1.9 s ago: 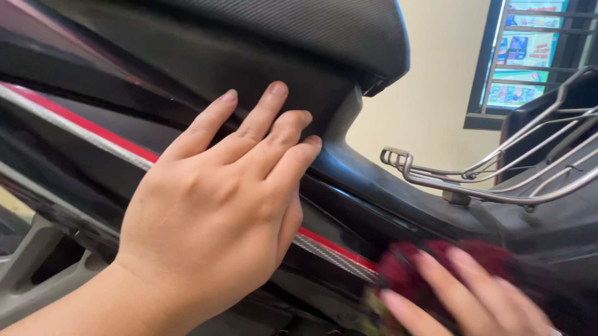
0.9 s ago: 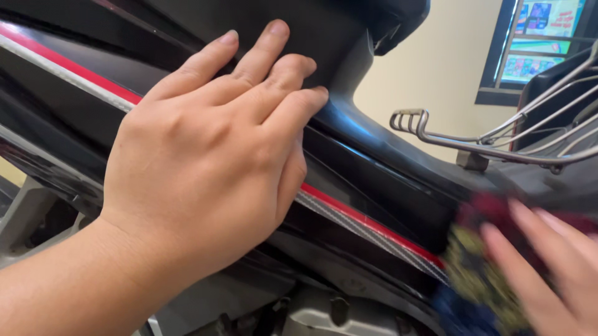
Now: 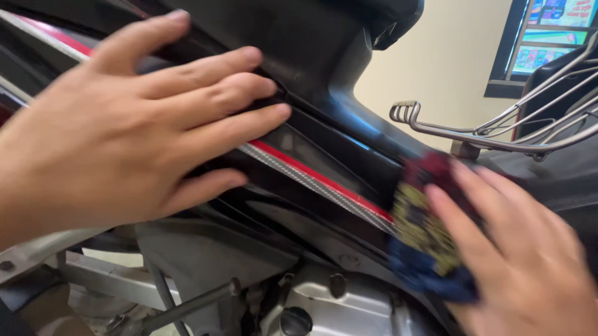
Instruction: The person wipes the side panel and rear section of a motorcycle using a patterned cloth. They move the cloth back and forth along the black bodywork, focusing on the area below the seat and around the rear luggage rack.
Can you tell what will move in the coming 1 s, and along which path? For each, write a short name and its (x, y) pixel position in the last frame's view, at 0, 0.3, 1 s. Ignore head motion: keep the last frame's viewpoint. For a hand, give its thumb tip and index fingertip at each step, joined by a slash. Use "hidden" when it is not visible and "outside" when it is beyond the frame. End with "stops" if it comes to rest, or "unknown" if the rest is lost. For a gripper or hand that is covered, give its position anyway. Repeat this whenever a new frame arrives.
patterned red, yellow and blue cloth: (444, 224) (317, 161) (352, 183)
left hand: (254, 173)/(285, 111) (247, 183)/(273, 90) (251, 179)/(261, 102)
right hand: (431, 267)/(425, 189) (263, 246)/(327, 103) (351, 237)/(347, 158)

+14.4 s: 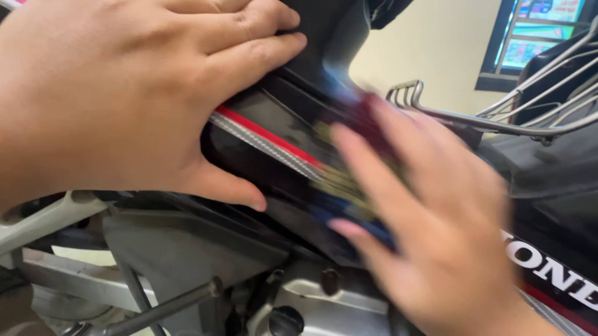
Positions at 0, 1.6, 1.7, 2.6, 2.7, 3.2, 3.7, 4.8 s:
patterned red, yellow and blue cloth: (360, 173) (447, 210) (446, 208) (453, 232) (450, 224) (462, 233) (460, 242) (415, 195)
right hand: (350, 198)/(369, 118) (418, 257)/(431, 183) (412, 232)/(439, 163) (414, 272)/(426, 200) (414, 252)/(430, 183) (428, 258)/(440, 193) (411, 277)/(424, 216) (378, 223)/(394, 148)

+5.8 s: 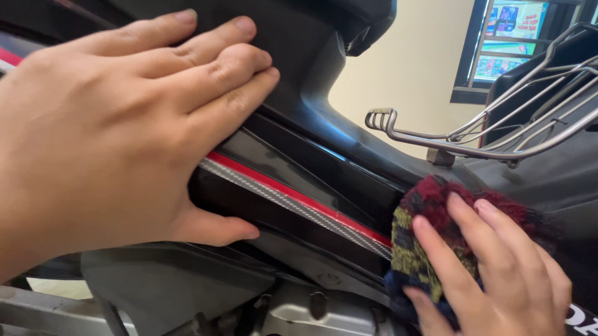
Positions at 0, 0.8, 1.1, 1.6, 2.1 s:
patterned red, yellow and blue cloth: (444, 243) (277, 144) (409, 238) (432, 266) (442, 246)
left hand: (196, 220)/(190, 51) (243, 228)/(263, 79) (258, 231)/(260, 80) (260, 232)/(261, 82) (257, 233)/(256, 79)
right hand: (400, 267)/(414, 209) (255, 189)/(280, 103) (358, 272)/(378, 201) (379, 295)/(383, 236) (403, 269)/(415, 204)

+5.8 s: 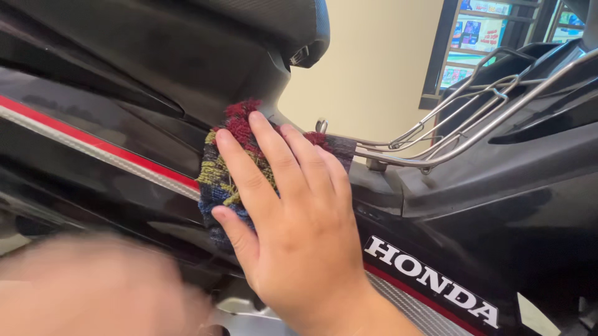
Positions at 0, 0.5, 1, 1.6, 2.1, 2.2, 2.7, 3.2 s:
patterned red, yellow and blue cloth: (248, 173) (239, 161) (214, 171) (204, 167) (195, 147) (225, 178) (224, 179) (192, 154)
right hand: (225, 216)/(230, 148) (214, 210)/(229, 139) (195, 217)/(218, 145) (176, 221)/(183, 148) (179, 188)/(185, 116) (215, 227)/(222, 153) (213, 230)/(219, 157) (175, 207)/(178, 134)

